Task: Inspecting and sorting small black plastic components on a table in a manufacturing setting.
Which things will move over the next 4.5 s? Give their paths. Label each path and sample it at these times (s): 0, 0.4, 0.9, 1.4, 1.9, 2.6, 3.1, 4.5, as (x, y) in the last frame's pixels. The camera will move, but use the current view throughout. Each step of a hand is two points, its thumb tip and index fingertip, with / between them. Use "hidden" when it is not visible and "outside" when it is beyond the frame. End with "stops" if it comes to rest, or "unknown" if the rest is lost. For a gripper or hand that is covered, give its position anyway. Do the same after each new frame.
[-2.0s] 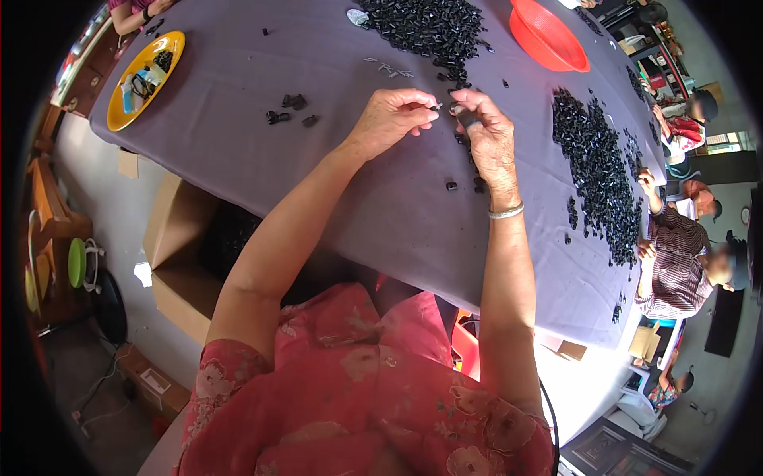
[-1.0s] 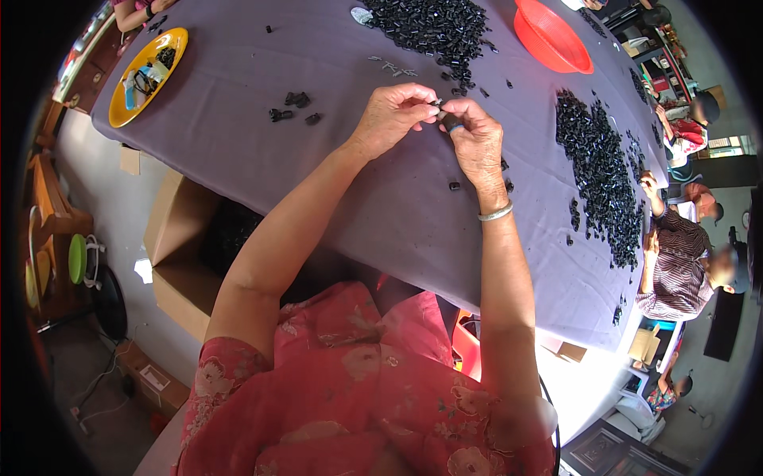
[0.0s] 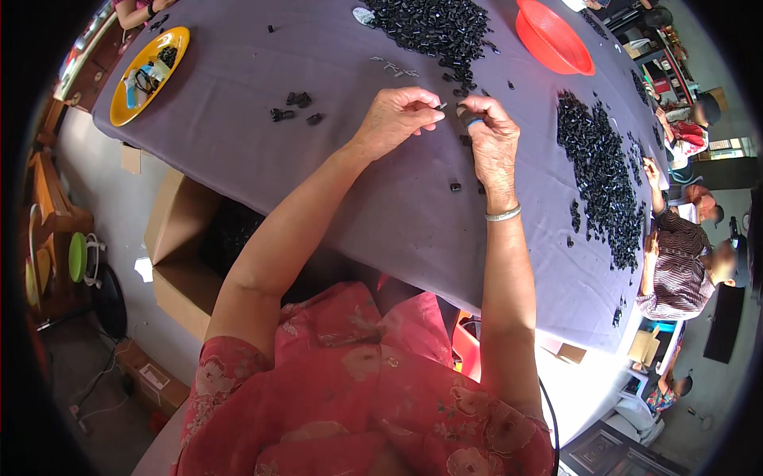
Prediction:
small black plastic clip: (441, 106) (443, 110) (446, 113) (448, 113) (446, 117) (447, 119) (449, 119) (448, 125)
left hand: (440, 114)/(440, 108) (443, 119)/(441, 112) (445, 122)/(444, 115) (445, 122)/(444, 115) (444, 123)/(443, 115) (442, 125)/(443, 117) stops
right hand: (470, 122)/(463, 103) (469, 119)/(464, 105) (473, 120)/(467, 102) (471, 128)/(462, 105) (464, 129)/(454, 109) (464, 131)/(456, 115) (465, 131)/(456, 114) (469, 132)/(451, 120)

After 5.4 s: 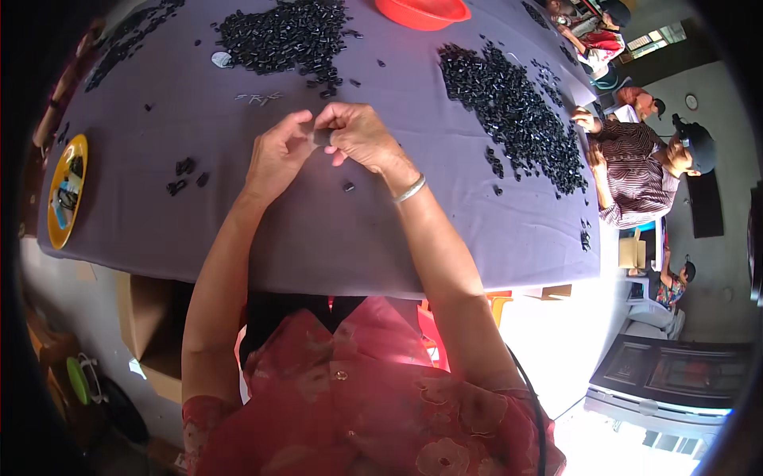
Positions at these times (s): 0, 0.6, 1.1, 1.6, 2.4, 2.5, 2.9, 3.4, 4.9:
small black plastic clip: (310, 131) (315, 134) (314, 138) (314, 134) (310, 137) (310, 138) (308, 139) (318, 133) (208, 173)
left hand: (310, 140)/(309, 114) (315, 144)/(314, 128) (311, 150)/(312, 125) (315, 149)/(316, 119) (312, 156)/(306, 113) (311, 158)/(305, 114) (306, 159)/(311, 123) (317, 150)/(320, 119) (221, 165)/(215, 149)
right hand: (330, 143)/(317, 134) (321, 136)/(316, 134) (328, 145)/(317, 143) (324, 127)/(325, 137) (320, 150)/(319, 153) (320, 151)/(317, 153) (320, 152)/(319, 150) (341, 138)/(326, 140) (429, 76)/(411, 80)

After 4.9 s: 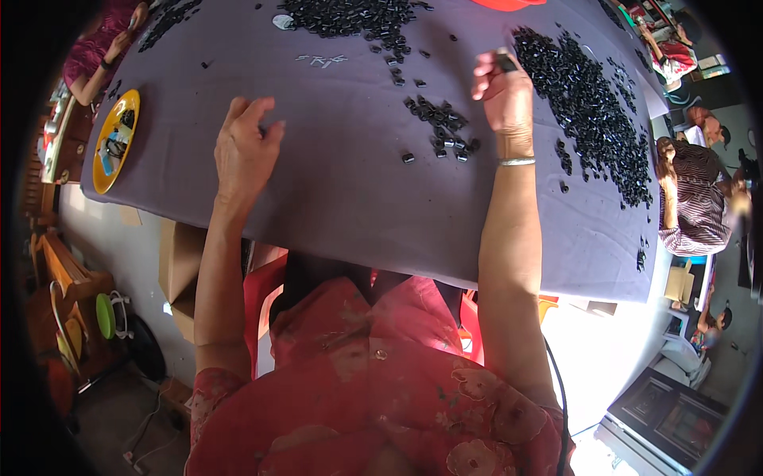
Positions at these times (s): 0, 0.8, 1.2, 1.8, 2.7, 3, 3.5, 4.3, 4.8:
small black plastic insert: hidden (474, 83) (478, 85) (384, 82) (315, 61) (311, 61) (312, 60) (319, 59) (320, 59)
left hand: (277, 122)/(272, 106) (375, 103)/(375, 95) (375, 98)/(372, 93) (382, 90)/(384, 79) (320, 63)/(318, 61) (310, 62)/(308, 58) (314, 62)/(313, 58) (320, 61)/(319, 59) (320, 61)/(320, 59)
right hand: (503, 55)/(485, 58) (507, 79)/(500, 70) (484, 89)/(480, 80) (407, 94)/(386, 74) (380, 67)/(364, 61) (364, 72)/(339, 57) (409, 64)/(401, 53) (385, 89)/(367, 80) (396, 91)/(380, 75)

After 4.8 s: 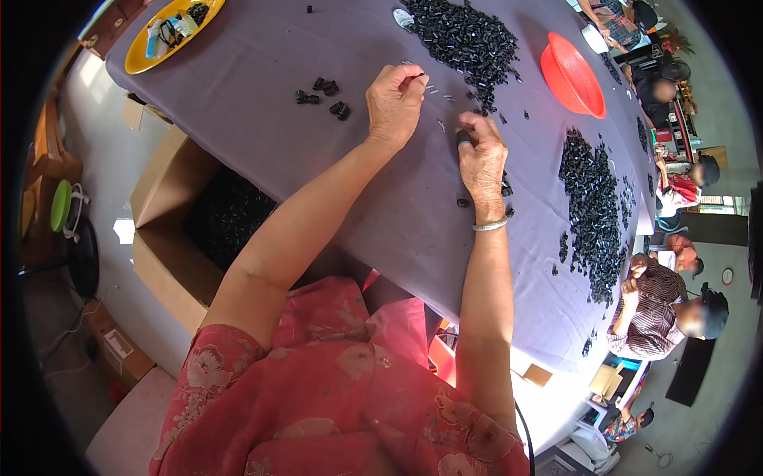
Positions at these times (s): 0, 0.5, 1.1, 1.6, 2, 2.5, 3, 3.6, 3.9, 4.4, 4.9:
small black plastic insert: (423, 75) (440, 96) (455, 117) (451, 118) (449, 112) (446, 115) (444, 110) (425, 97) (423, 97) (419, 82) (425, 83)
thin metal pin: (441, 125) (450, 124) (471, 120) (467, 120) (466, 117) hidden hidden hidden hidden hidden hidden
left hand: (425, 77)/(425, 75) (439, 100)/(439, 93) (449, 121)/(453, 115) (448, 121)/(452, 115) (447, 116)/(449, 112) (445, 119)/(446, 116) (444, 114)/(443, 107) (426, 100)/(421, 92) (424, 98)/(420, 92) (421, 85)/(416, 78) (426, 86)/(422, 81)
right hand: (467, 137)/(462, 118) (451, 140)/(449, 124) (467, 140)/(463, 121) (464, 139)/(461, 122) (453, 127)/(461, 117) (458, 138)/(468, 117) (462, 139)/(466, 121) (464, 135)/(466, 122) (470, 129)/(471, 122) (486, 120)/(461, 141) (462, 118)/(449, 152)

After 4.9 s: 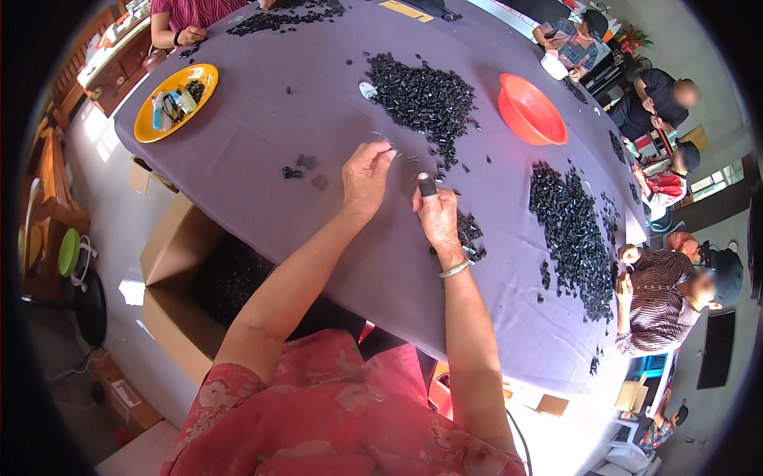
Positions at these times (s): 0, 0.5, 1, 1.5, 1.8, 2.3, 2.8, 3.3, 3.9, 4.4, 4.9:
small black plastic insert: (391, 149) (392, 150) (387, 145) (388, 147) (397, 151) (398, 151) (403, 155) (413, 163) (420, 173) (425, 179) (427, 182)
small black plastic housing: (433, 251) (433, 251) (433, 251) (433, 251) (433, 251) (433, 251) (428, 248) (424, 217) (435, 182) (431, 183) (430, 186)
left hand: (391, 152)/(388, 148) (392, 153)/(391, 146) (386, 149)/(386, 144) (388, 151)/(389, 145) (396, 156)/(397, 152) (397, 155)/(398, 151) (402, 159)/(403, 153) (412, 166)/(415, 161) (417, 176)/(424, 171) (421, 182)/(429, 172) (421, 185)/(429, 174)
right hand: (424, 176)/(420, 208) (429, 172)/(422, 209) (462, 171)/(441, 195) (484, 174)/(482, 182) (476, 188)/(479, 186) (462, 231)/(446, 227) (442, 247)/(440, 240) (435, 214)/(427, 210) (442, 181)/(436, 173) stops

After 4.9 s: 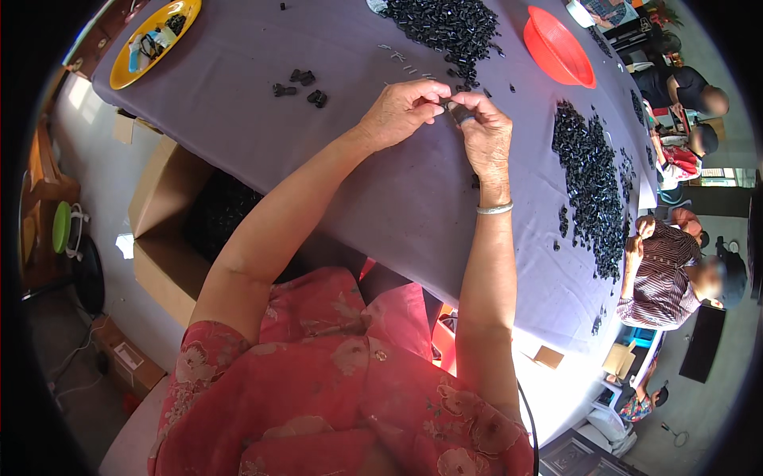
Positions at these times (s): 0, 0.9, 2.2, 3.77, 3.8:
small black plastic housing: (449, 106) (444, 120) (449, 114) (330, 101) (332, 100)
left hand: (437, 106)/(447, 95) (437, 131)/(451, 103) (437, 137)/(453, 100) (334, 104)/(338, 92) (335, 102)/(338, 90)
right hand: (457, 109)/(454, 99) (455, 139)/(444, 121) (442, 130)/(448, 133) (520, 118)/(509, 122) (512, 118)/(502, 120)

